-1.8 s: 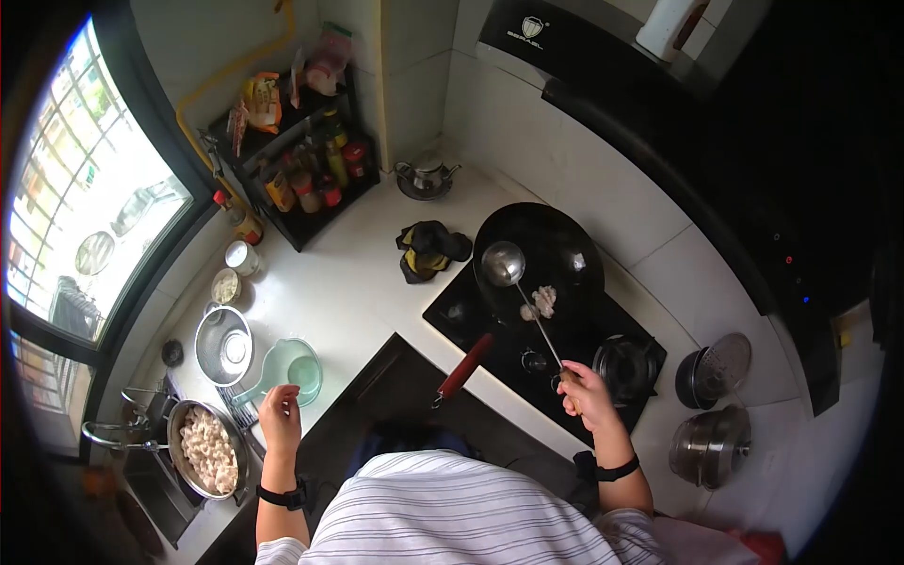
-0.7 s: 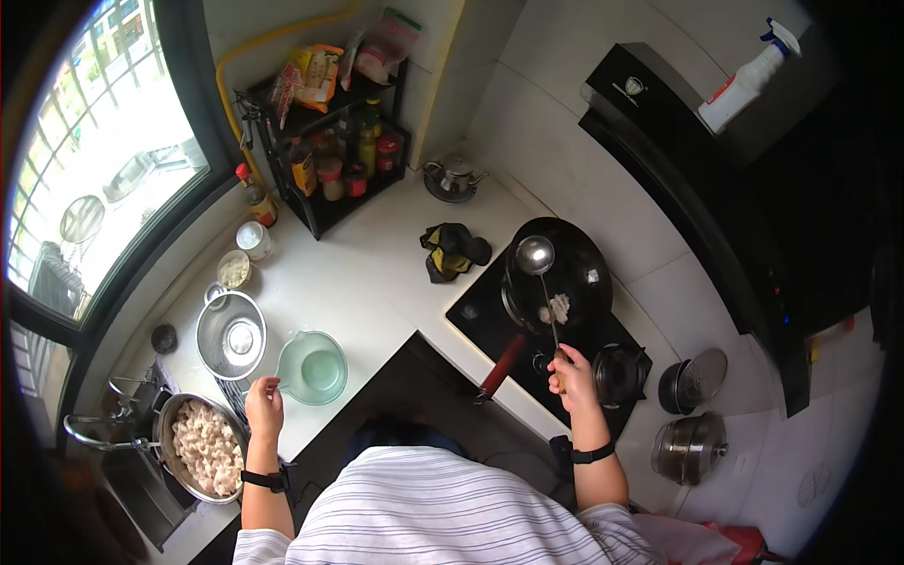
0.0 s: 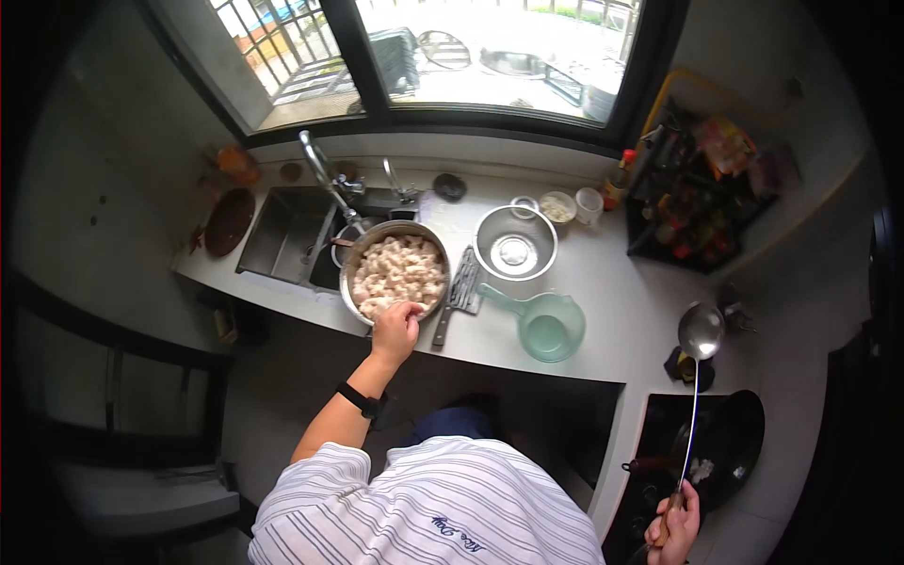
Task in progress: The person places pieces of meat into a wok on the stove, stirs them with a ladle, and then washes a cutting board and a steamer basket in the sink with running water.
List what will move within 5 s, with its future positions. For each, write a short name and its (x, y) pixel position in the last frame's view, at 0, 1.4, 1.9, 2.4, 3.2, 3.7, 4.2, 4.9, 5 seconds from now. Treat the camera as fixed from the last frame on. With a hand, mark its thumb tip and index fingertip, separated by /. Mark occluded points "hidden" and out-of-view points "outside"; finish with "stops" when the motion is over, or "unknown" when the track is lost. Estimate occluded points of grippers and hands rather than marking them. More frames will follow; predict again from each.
steel ladle with wooden handle: (695, 410) (333, 201) (414, 212) (501, 243) (598, 364) (755, 509) (735, 530) (744, 506) (743, 505)
large gooseneck faucet: (319, 167) (291, 153) stops
handful of pale meat pieces: hidden hidden hidden (409, 250) (403, 233) (515, 251) (737, 440) (751, 474) (751, 474)
left hand: (412, 315)/(419, 311) (352, 227)/(351, 217) (358, 188)/(362, 172) (414, 279)/(428, 251) (403, 244)/(409, 238) (512, 271)/(526, 256) (729, 449)/(735, 438) (762, 443)/(772, 437) (763, 430)/(778, 427)
right hand: (678, 506)/(682, 483) (389, 284)/(384, 252) (443, 357)/(459, 329) (493, 400)/(522, 378) (539, 481)/(574, 475) (653, 555)/(678, 547) (657, 557)/(672, 550) (662, 520)/(690, 515) (665, 515)/(692, 511)

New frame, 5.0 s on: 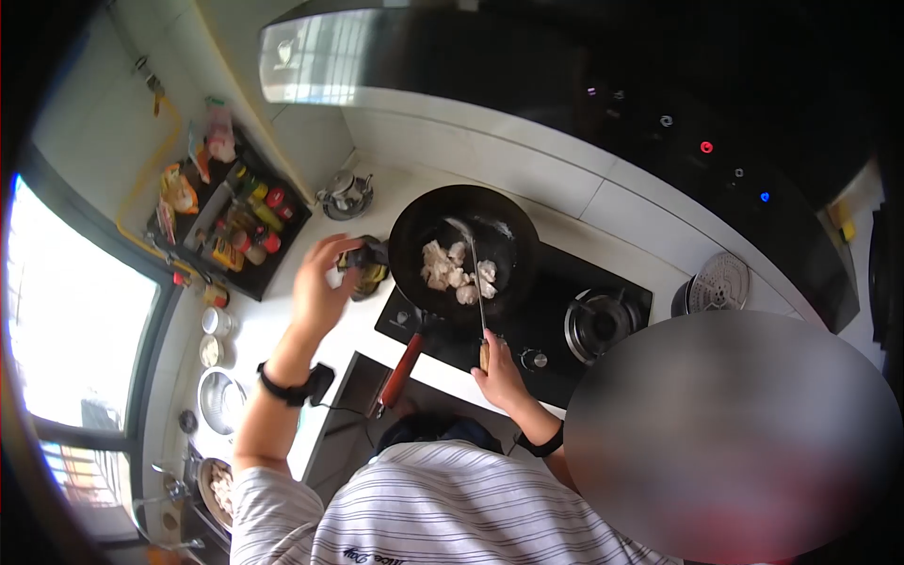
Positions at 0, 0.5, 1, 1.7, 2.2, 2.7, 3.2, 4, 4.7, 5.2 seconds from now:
steel ladle with wooden handle: (477, 287) (484, 314) (477, 307) (469, 304) stops
green plastic water scoop: (274, 411) (274, 411) (274, 411) (274, 411) (198, 453) (181, 487) (168, 489) (158, 485) (153, 480) (144, 475)
left hand: (351, 271)/(357, 243) (209, 497)/(199, 487) (232, 534)/(226, 530) (187, 466)/(184, 457) (185, 450)/(179, 440) (184, 444)/(189, 437) (218, 504)/(211, 499) (192, 483)/(193, 478) (190, 447)/(193, 444) (182, 456)/(183, 446)
right hand: (483, 363)/(495, 328) (496, 348)/(499, 331) (494, 357)/(499, 344) (255, 420)/(263, 427) (220, 489)/(221, 485) (205, 498)/(207, 498) (197, 494)/(199, 494) (197, 493)/(200, 494) (200, 491)/(202, 491) (207, 481)/(210, 483)

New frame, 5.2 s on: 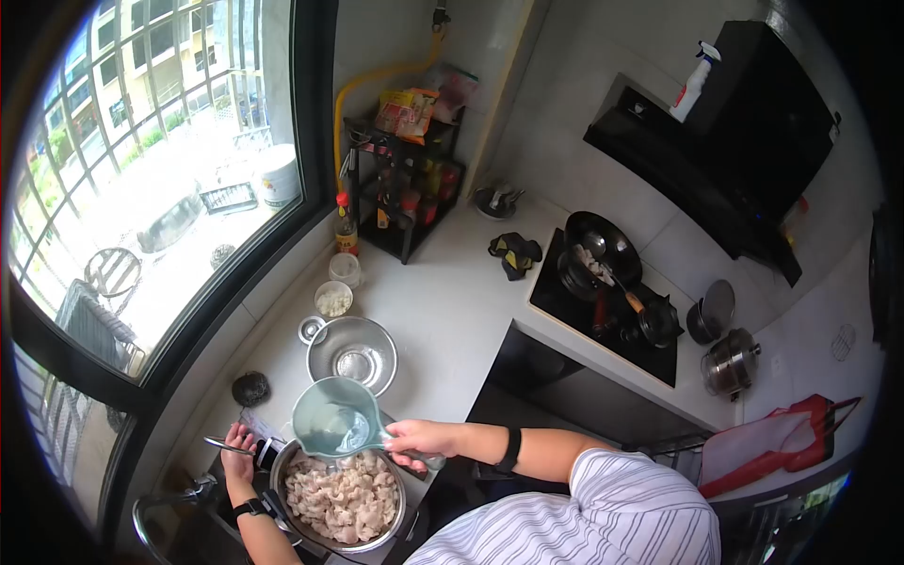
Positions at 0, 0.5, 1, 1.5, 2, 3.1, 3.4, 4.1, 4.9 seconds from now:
steel steamer basket: (339, 493) (339, 493) (339, 493) (339, 493) (331, 489) (385, 513) (400, 486) (570, 253) (581, 222)
green plastic water scoop: (338, 418) (600, 388) (682, 360) hidden hidden hidden (684, 355) stops
handful of pale meat pieces: hidden hidden hidden hidden hidden (355, 508) (375, 465) (629, 232) (629, 249)

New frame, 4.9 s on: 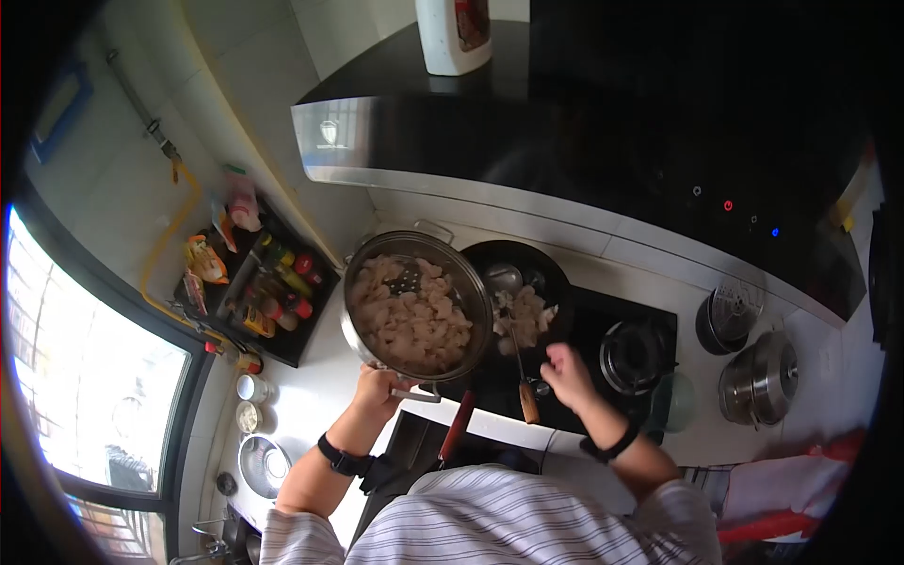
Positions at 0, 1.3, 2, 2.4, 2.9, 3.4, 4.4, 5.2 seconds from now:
steel ladle with wooden handle: (516, 350) (557, 345) (532, 360) (547, 362) (525, 338) (559, 361) (544, 330) (563, 359)
steel steamer basket: (417, 307) (495, 286) (498, 272) (490, 261) (486, 244) (476, 250) (450, 226) (362, 254)
left hand: (397, 380)/(401, 348) (430, 269)/(434, 251) (419, 277)/(421, 264) (402, 250)/(406, 238) (395, 244)/(397, 234) (390, 253)/(390, 241) (384, 248)/(382, 237) (315, 308)/(307, 293)
right hand: (543, 363)/(546, 353) (564, 404)/(577, 390) (544, 413)/(555, 397) (573, 429)/(582, 412) (556, 398)/(557, 374) (592, 418)/(595, 395) (571, 397)/(577, 370) (612, 433)/(614, 405)

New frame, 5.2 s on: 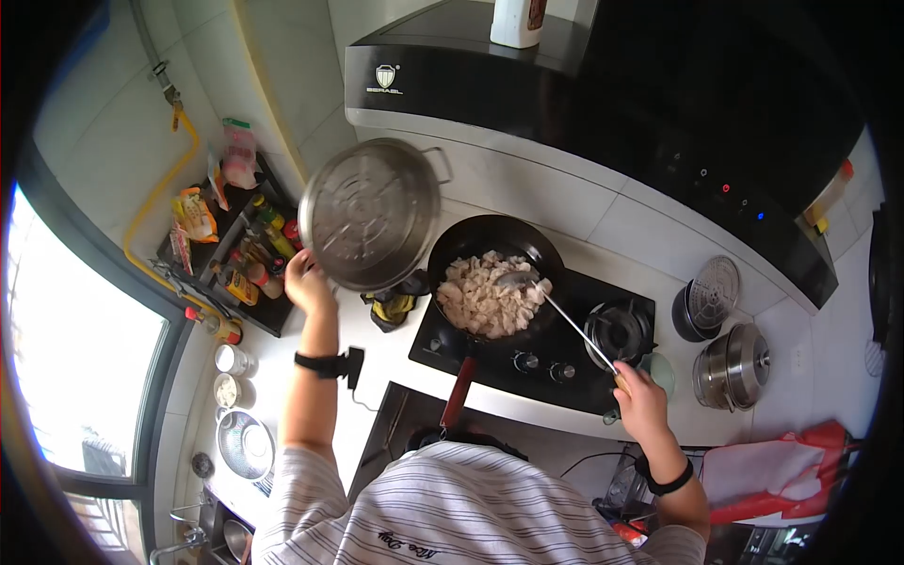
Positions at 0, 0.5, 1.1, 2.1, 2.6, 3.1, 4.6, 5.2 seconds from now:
steel ladle with wooden handle: (569, 322) (542, 327) (555, 274) (559, 303) (573, 302) (566, 328) (528, 297) (544, 332)
steel steamer basket: (369, 215) (323, 350) (320, 370) stops
left hand: (315, 269)/(308, 252) (293, 398)/(294, 400) (307, 425)/(304, 421) (501, 263)/(497, 266) (497, 255)/(491, 259) (510, 264)/(507, 265) (462, 403)/(462, 408) (464, 396)/(459, 404)
right hand: (616, 393)/(618, 365) (583, 383)/(582, 359) (620, 317)/(610, 294) (591, 358)/(592, 331) (590, 352)/(595, 329) (532, 288)/(535, 262) (550, 353)/(553, 330) (605, 392)/(596, 364)

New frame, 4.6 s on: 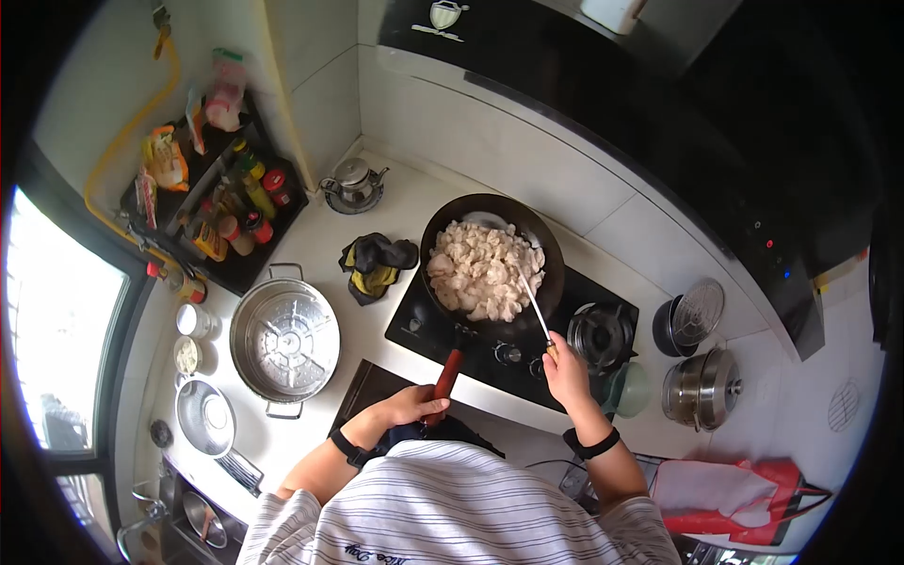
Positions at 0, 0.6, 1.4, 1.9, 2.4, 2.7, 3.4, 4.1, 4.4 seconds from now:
steel ladle with wooden handle: (530, 294) (544, 336) (570, 295) (526, 301) (517, 338) stops
steel steamer basket: (284, 340) (284, 340) (284, 340) (284, 340) (287, 346) (265, 432) (255, 537) (289, 471) (305, 434)
left hand: (447, 401)/(444, 404) (450, 394)/(442, 399) (449, 391)/(439, 399) (338, 396)/(337, 402) (287, 408)/(284, 394) (291, 504)/(270, 484) outside/(265, 563) (309, 540)/(276, 510) (314, 517)/(282, 491)
right hand: (545, 358)/(552, 334) (597, 407)/(594, 378) (572, 364)/(581, 344) (531, 348)/(539, 326) (568, 358)/(574, 329) (430, 506)/(408, 495) (254, 518)/(244, 516) (235, 418)/(233, 415) (233, 407)/(236, 403)

